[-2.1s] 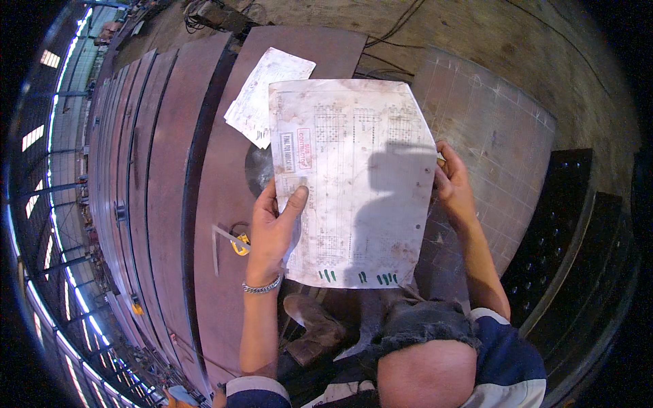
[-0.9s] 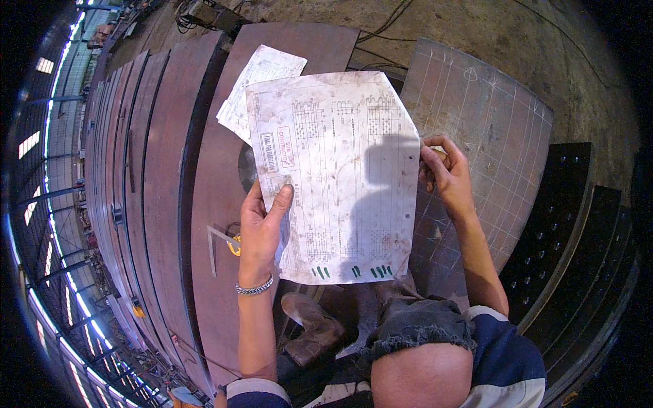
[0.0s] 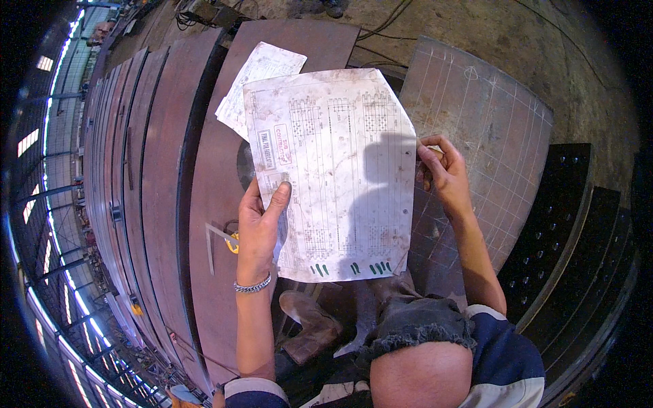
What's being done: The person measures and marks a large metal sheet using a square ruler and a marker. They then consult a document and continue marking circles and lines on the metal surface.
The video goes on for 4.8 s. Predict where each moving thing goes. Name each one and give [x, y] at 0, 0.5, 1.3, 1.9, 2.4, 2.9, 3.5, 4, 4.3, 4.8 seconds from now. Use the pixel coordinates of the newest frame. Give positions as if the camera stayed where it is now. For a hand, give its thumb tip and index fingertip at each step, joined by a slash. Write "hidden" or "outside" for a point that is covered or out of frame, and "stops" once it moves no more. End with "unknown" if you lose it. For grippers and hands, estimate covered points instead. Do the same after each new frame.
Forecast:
small chalk marker: [433, 152] [431, 152] [421, 149] [421, 147] [449, 102] [450, 104] [451, 104] [451, 106] [453, 106] [453, 80]
right hand: [421, 146]/[417, 148] [420, 147]/[416, 149] [423, 148]/[419, 149] [432, 141]/[428, 141] [450, 103]/[452, 107] [452, 105]/[455, 108] [453, 105]/[457, 109] [453, 106]/[456, 110] [454, 105]/[457, 109] [452, 79]/[457, 82]

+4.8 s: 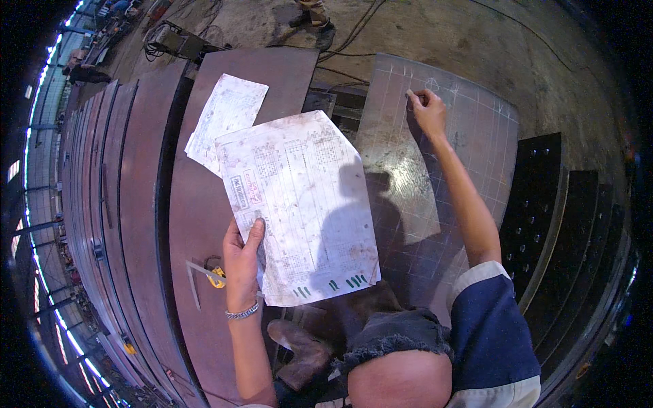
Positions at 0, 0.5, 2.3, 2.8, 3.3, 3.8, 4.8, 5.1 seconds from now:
small chalk marker: [410, 94] [412, 73] [460, 102] [487, 92] [481, 97] [509, 105] stops
right hand: [410, 93]/[415, 95] [410, 72]/[415, 73] [460, 100]/[464, 104] [486, 91]/[489, 95] [475, 97]/[480, 98] [506, 102]/[510, 104] stops

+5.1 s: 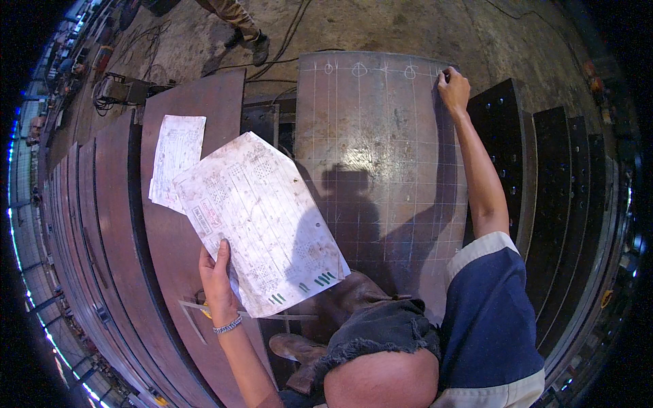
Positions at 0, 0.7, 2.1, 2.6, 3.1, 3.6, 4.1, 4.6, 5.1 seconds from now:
stained technical drawing with green marks: [261, 223] [260, 224] [196, 206] [209, 221] [242, 252] [249, 274] [256, 295] [260, 288] [246, 290]
small chalk marker: [444, 71] [445, 78] [331, 175] hidden hidden hidden hidden hidden [409, 342]
left hand: [224, 241]/[222, 233] [222, 243]/[221, 235] [173, 236]/[164, 219] [189, 236]/[190, 212] [196, 257]/[204, 224] [209, 255]/[216, 220] [222, 297]/[230, 255] [225, 298]/[233, 257] [216, 308]/[213, 258]
right hand: [441, 73]/[444, 73] [444, 79]/[447, 78] [329, 176]/[325, 172] [516, 282]/[515, 270] [469, 356]/[475, 326] [266, 299]/[277, 264] [292, 299]/[306, 254] [327, 306]/[343, 279] [413, 360]/[419, 330]

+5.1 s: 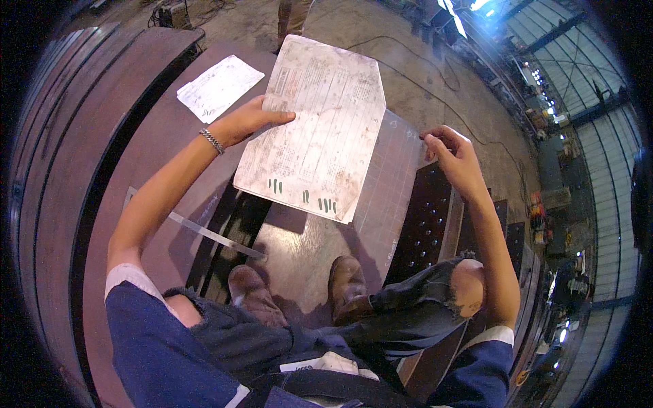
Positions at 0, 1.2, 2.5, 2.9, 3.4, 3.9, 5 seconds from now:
stained technical drawing with green marks: [314, 125] [311, 126] [298, 124] [297, 125] [297, 124] [296, 123] [287, 127]
small chalk marker: [422, 136] [463, 145] [460, 169] [460, 173] [463, 171] [464, 173] hidden
left hand: [295, 117]/[296, 106] [292, 116]/[291, 108] [280, 117]/[277, 110] [279, 117]/[275, 110] [278, 116]/[275, 109] [276, 117]/[274, 109] [263, 122]/[257, 118]
right hand: [427, 138]/[423, 140] [470, 148]/[464, 149] [467, 176]/[462, 173] [466, 178]/[460, 176] [470, 177]/[464, 176] [471, 179]/[464, 177] [437, 149]/[437, 145]

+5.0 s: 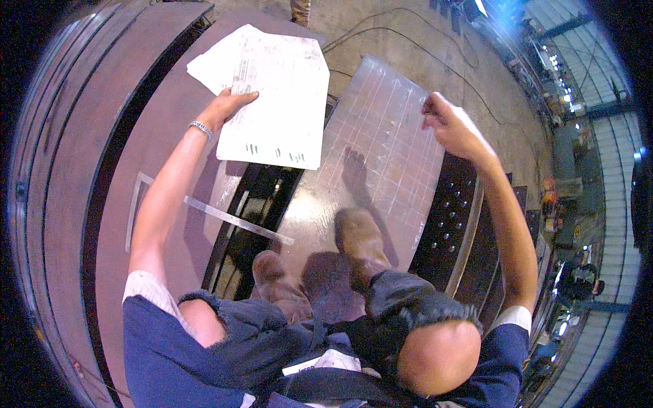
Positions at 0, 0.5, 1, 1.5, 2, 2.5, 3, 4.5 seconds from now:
stained technical drawing with green marks: [276, 100] [261, 116] [267, 112] [270, 110] [270, 114] [265, 114] [263, 117] [270, 115]
left hand: [251, 97]/[249, 93] [246, 110]/[242, 113] [250, 105]/[244, 109] [252, 106]/[245, 108] [252, 106]/[243, 110] [246, 109]/[241, 112] [244, 111]/[239, 113] [255, 112]/[246, 116]
right hand: [423, 115]/[424, 111] [364, 103]/[365, 100] [360, 106]/[364, 108] [361, 110]/[364, 114] [358, 106]/[362, 109] [356, 100]/[360, 100] [351, 101]/[355, 102] [358, 223]/[348, 207]

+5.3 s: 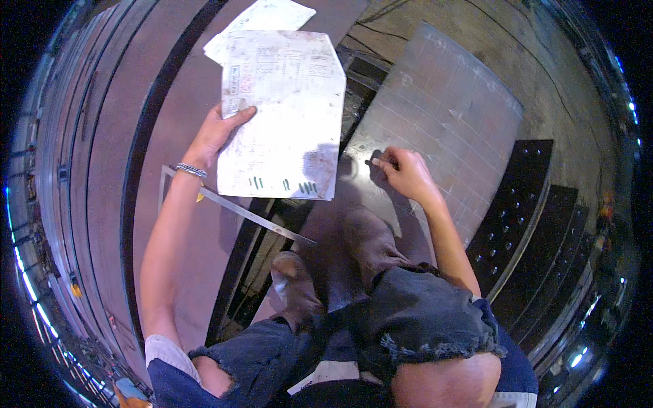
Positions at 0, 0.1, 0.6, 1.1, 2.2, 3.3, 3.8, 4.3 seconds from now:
small chalk marker: [373, 161] [373, 160] [367, 166] [366, 164] [366, 164] [400, 101] [393, 111] [405, 114]
right hand: [377, 162]/[384, 163] [378, 162]/[385, 162] [372, 167]/[378, 165] [370, 165]/[376, 162] [370, 165]/[378, 163] [400, 101]/[406, 102] [392, 112]/[397, 112] [403, 114]/[409, 115]

